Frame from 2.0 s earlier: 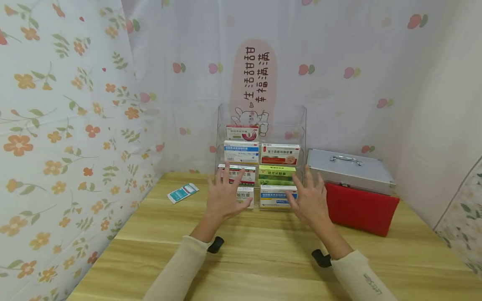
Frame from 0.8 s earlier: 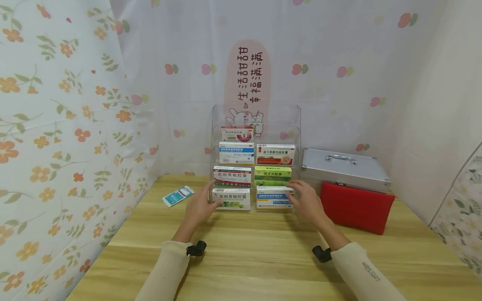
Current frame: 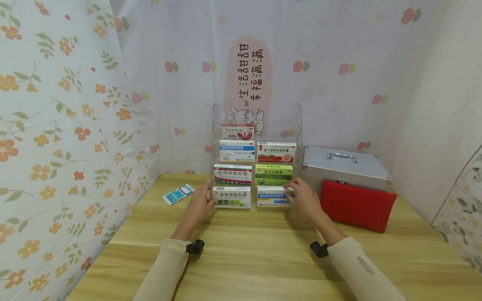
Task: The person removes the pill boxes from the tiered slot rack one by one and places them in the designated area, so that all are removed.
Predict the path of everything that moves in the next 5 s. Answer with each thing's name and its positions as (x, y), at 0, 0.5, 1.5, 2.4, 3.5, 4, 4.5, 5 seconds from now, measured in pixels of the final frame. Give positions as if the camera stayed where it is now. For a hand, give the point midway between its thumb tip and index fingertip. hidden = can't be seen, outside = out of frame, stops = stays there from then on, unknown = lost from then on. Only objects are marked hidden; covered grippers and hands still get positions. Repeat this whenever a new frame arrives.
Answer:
white, blue and yellow pill box: (275, 196) (275, 197) (275, 195) (273, 193) (277, 184) (273, 188) (269, 195) (263, 206)
right hand: (287, 193) (287, 193) (289, 192) (288, 189) (293, 182) (291, 186) (287, 194) (279, 202)

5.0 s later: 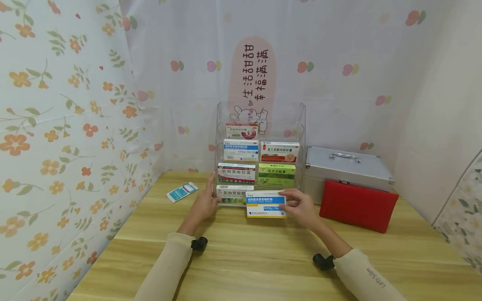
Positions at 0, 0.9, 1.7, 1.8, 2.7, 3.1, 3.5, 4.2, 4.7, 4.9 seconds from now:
white, blue and yellow pill box: (266, 204) (265, 211) (264, 214) (263, 214) (259, 217) (256, 218) (252, 217) (246, 217) (240, 216) (238, 216)
right hand: (282, 200) (280, 206) (278, 208) (278, 208) (273, 215) (271, 217) (266, 216) (260, 217) (255, 216) (253, 216)

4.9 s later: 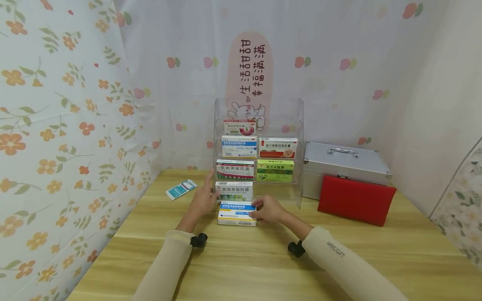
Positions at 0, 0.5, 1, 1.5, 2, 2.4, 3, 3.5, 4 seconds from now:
right hand: (252, 212) (249, 212) (251, 200) (252, 189) (251, 190) (251, 192) (250, 193) (250, 190) (254, 186)

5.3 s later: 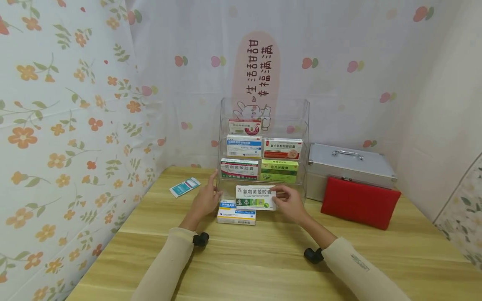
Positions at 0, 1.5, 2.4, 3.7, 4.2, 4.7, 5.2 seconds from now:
white pill box with green pictures: (255, 197) (280, 215) (279, 218) (277, 218) stops
right hand: (274, 194) (299, 210) (298, 216) (295, 216) stops

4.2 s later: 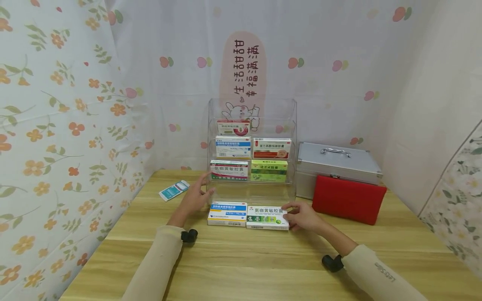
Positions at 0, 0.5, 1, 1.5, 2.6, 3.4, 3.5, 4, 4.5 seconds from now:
right hand: (285, 214) (283, 214) (282, 214) (285, 207) (281, 171) (277, 169) (277, 169) (279, 172) (280, 172)

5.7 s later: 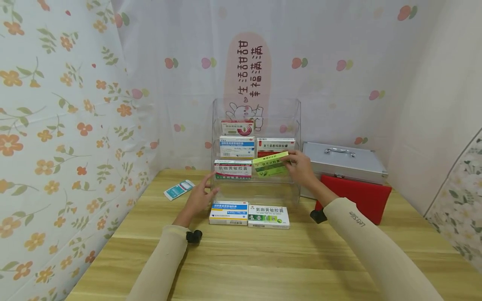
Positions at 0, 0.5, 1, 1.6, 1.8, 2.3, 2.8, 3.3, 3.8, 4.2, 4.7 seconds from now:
lime green pill box: (271, 164) (274, 162) (272, 161) (270, 167) (269, 170) (262, 180) (258, 193) (256, 206) (255, 216) (255, 223) (253, 229)
right hand: (284, 162) (288, 160) (287, 160) (286, 167) (286, 170) (280, 181) (275, 193) (273, 204) (273, 212) (272, 218) (270, 223)

